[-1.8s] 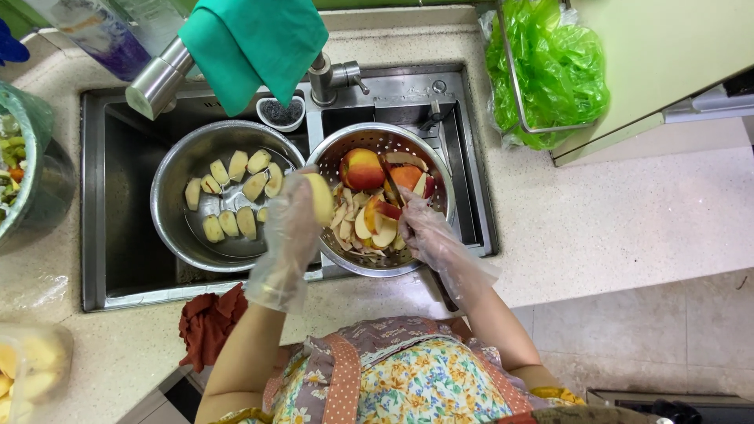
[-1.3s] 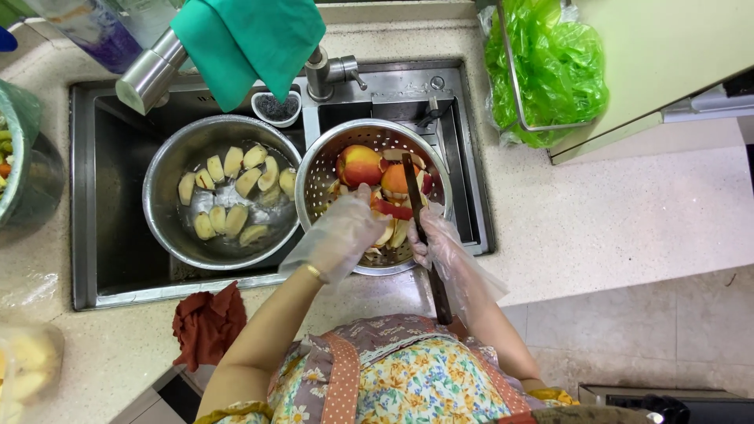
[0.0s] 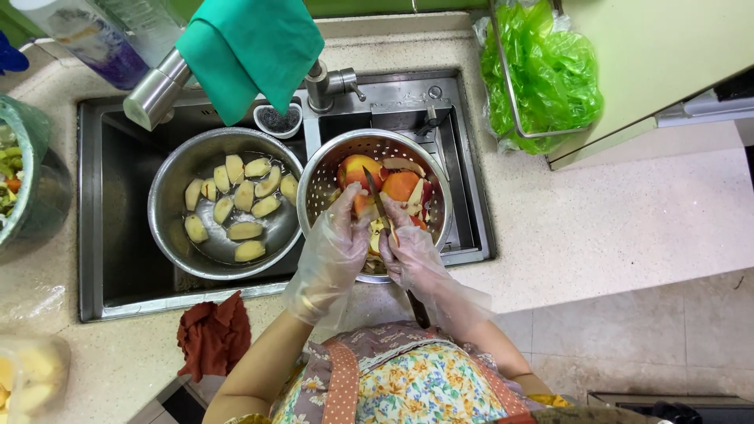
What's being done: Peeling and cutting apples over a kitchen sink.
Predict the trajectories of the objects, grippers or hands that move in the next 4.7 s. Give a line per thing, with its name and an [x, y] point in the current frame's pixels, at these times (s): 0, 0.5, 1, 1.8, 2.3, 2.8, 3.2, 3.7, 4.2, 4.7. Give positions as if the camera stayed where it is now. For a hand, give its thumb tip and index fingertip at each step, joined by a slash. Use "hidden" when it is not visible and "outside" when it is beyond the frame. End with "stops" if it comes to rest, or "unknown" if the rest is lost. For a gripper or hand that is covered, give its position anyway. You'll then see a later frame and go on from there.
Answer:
black kitchen knife: [392, 236] [392, 228] [380, 229] [362, 241] [369, 234] [367, 231] [364, 230] [392, 230] [381, 236] [365, 251]
apple wedge: [363, 206] [348, 208] [363, 218] [355, 220] [356, 226] [361, 216] [359, 219] [363, 225] [349, 215] [352, 217]
left hand: [365, 218]/[357, 182] [345, 197]/[356, 193] [354, 209]/[362, 222] [339, 194]/[357, 196] [374, 232]/[363, 202] [359, 218]/[361, 197] [356, 212]/[360, 196] [357, 211]/[369, 210] [342, 205]/[337, 186] [357, 224]/[340, 195]
right hand: [383, 228]/[383, 199] [395, 227]/[393, 248] [374, 244]/[377, 207] [369, 263]/[365, 218] [370, 249]/[358, 221] [381, 250]/[373, 202] [371, 249]/[366, 208] [382, 241]/[372, 212] [378, 247]/[385, 264] [365, 272]/[364, 216]

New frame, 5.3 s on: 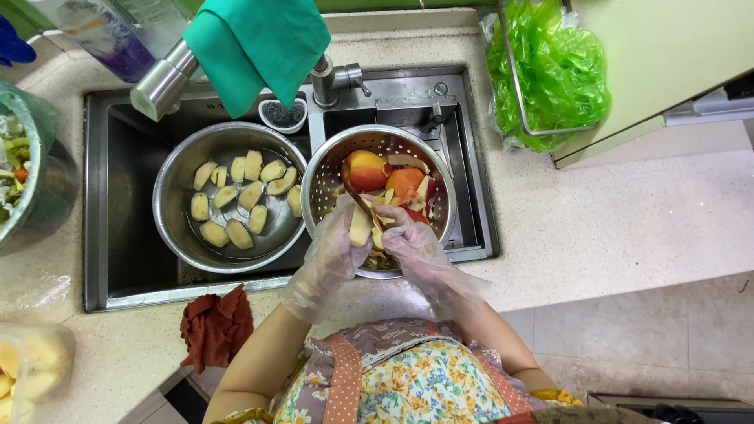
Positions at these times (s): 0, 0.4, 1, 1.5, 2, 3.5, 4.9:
black kitchen knife: [381, 228] [375, 224] [437, 245] [443, 244] [438, 243] [401, 236] [389, 237]
apple wedge: [359, 224] [353, 229] [283, 235] [212, 242] stops
apple wedge: hidden hidden [400, 234] [391, 222] [380, 207] [370, 209] [358, 222]
left hand: [364, 216]/[363, 195] [361, 220]/[365, 206] [291, 203]/[281, 189] [404, 238]/[405, 235] [392, 215]/[382, 215] [380, 219]/[368, 193] [361, 202]/[374, 199]
right hand: [381, 234]/[374, 215] [376, 232]/[370, 215] [435, 216]/[429, 229] [446, 212]/[435, 243] [439, 213]/[423, 220] [407, 213]/[388, 201] [383, 249]/[394, 196]

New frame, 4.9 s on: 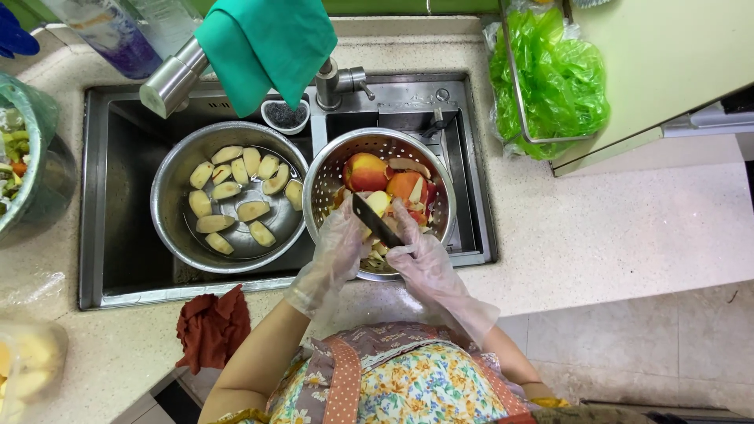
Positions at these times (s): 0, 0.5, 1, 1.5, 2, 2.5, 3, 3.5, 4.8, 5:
black kitchen knife: [394, 240] [389, 234] [393, 237] [405, 238] [373, 244] [387, 232] [387, 232] [406, 251] [389, 229] [410, 245]
apple wedge: [363, 224] [368, 223] [369, 227] [381, 223] [369, 222] [373, 232] [371, 230] [373, 239] [372, 235] [328, 220]
left hand: [367, 204]/[379, 202] [365, 207]/[379, 213] [360, 206]/[375, 205] [377, 211]/[384, 217] [362, 192]/[377, 203] [365, 217]/[373, 207] [357, 212]/[373, 206] [370, 215]/[382, 226] [365, 219]/[359, 197] [316, 198]/[332, 190]
right hand: [387, 252]/[400, 200] [384, 246]/[377, 207] [386, 251]/[399, 199] [403, 245]/[398, 226] [380, 266]/[376, 222] [384, 250]/[383, 215] [386, 251]/[388, 202] [415, 237]/[401, 260] [385, 237]/[381, 233] [404, 214]/[397, 204]

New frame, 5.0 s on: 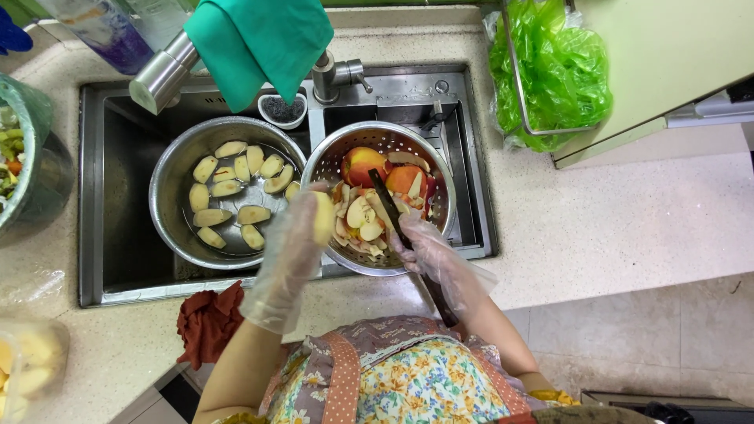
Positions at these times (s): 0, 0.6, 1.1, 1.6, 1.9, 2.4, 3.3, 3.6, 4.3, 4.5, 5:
black kitchen knife: [406, 241] [423, 248] [421, 248] [385, 250] [384, 247] [379, 228] [380, 246] [375, 242] [396, 251] [408, 246] [372, 249]
apple wedge: [322, 218] [227, 238] stops
red-yellow apple piece: [364, 218] [371, 221] [376, 224] [357, 198] [360, 201] [368, 218] [356, 206] [358, 217] [355, 232] [350, 237] [351, 217]
left hand: [311, 195]/[326, 187] [370, 219]/[367, 220] [395, 245]/[385, 211] [341, 182]/[349, 180] [343, 182]/[355, 187] [351, 191]/[368, 191] [335, 181]/[353, 181] [343, 195]/[364, 195] [355, 230]/[363, 202] [361, 242]/[363, 219] [345, 197]/[367, 198]
right hand: [400, 211]/[393, 200] [426, 219]/[416, 233] [423, 222]/[411, 234] [386, 267]/[393, 220] [379, 253]/[391, 213] [377, 241]/[376, 209] [379, 262]/[384, 273] [371, 253]/[374, 219] [392, 226]/[391, 256] [413, 214]/[392, 227] [369, 263]/[362, 212]

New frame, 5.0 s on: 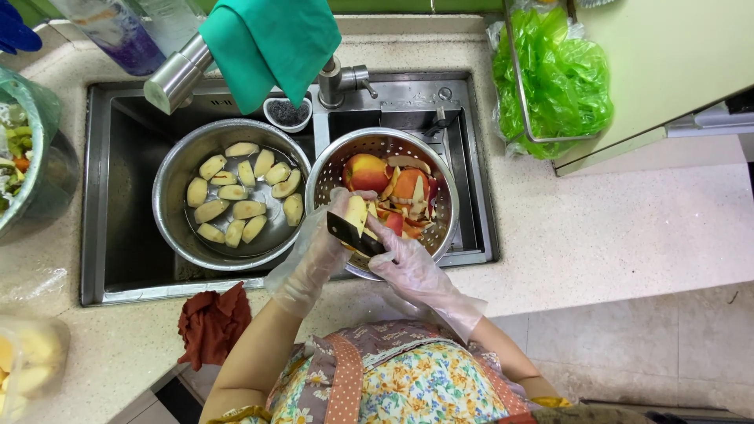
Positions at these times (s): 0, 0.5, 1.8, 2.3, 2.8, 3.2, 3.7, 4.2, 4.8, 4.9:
black kitchen knife: [376, 249] [391, 236] [389, 229] [400, 232] [377, 241] [377, 237] [376, 236] [372, 229] [383, 223] [385, 226]
red-yellow apple piece: [356, 217] [364, 207] [355, 215] [363, 208] [361, 220] [359, 224] [358, 230] [361, 223] [366, 227] [367, 227]
left hand: [350, 197]/[371, 198] [362, 208]/[353, 174] [368, 213]/[355, 206] [365, 211]/[356, 196] [376, 212]/[363, 199] [346, 189]/[353, 197] [374, 221]/[370, 198] [371, 213]/[369, 195] [356, 206]/[372, 210] [361, 206]/[379, 204]
right hand: [372, 262]/[367, 212] [386, 230]/[385, 200] [377, 240]/[396, 195] [397, 226]/[394, 210] [373, 258]/[372, 219] [373, 253]/[368, 217] [378, 250]/[369, 222] [375, 253]/[377, 204] [379, 238]/[376, 201] [381, 237]/[376, 200]

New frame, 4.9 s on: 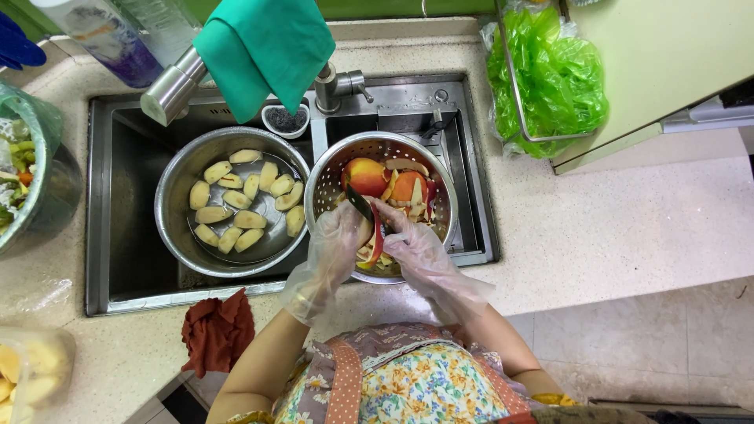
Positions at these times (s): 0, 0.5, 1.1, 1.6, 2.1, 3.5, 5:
black kitchen knife: [382, 228] [401, 244] [402, 247] [408, 243] [372, 255] [371, 239] [379, 233]
red-yellow apple piece: [364, 230] [366, 234] [365, 235] [351, 227] [354, 218] [352, 214] [358, 229]
left hand: [358, 208]/[375, 207] [358, 217]/[369, 212] [361, 215]/[369, 212] [354, 222]/[364, 191] [368, 227]/[347, 196] [344, 208]/[355, 202] [353, 213]/[364, 201]
right hand: [378, 239]/[372, 203] [399, 228]/[400, 252] [406, 229]/[377, 228] [414, 210]/[389, 219] [367, 276]/[368, 224] [363, 253]/[366, 220] [372, 238]/[368, 202]

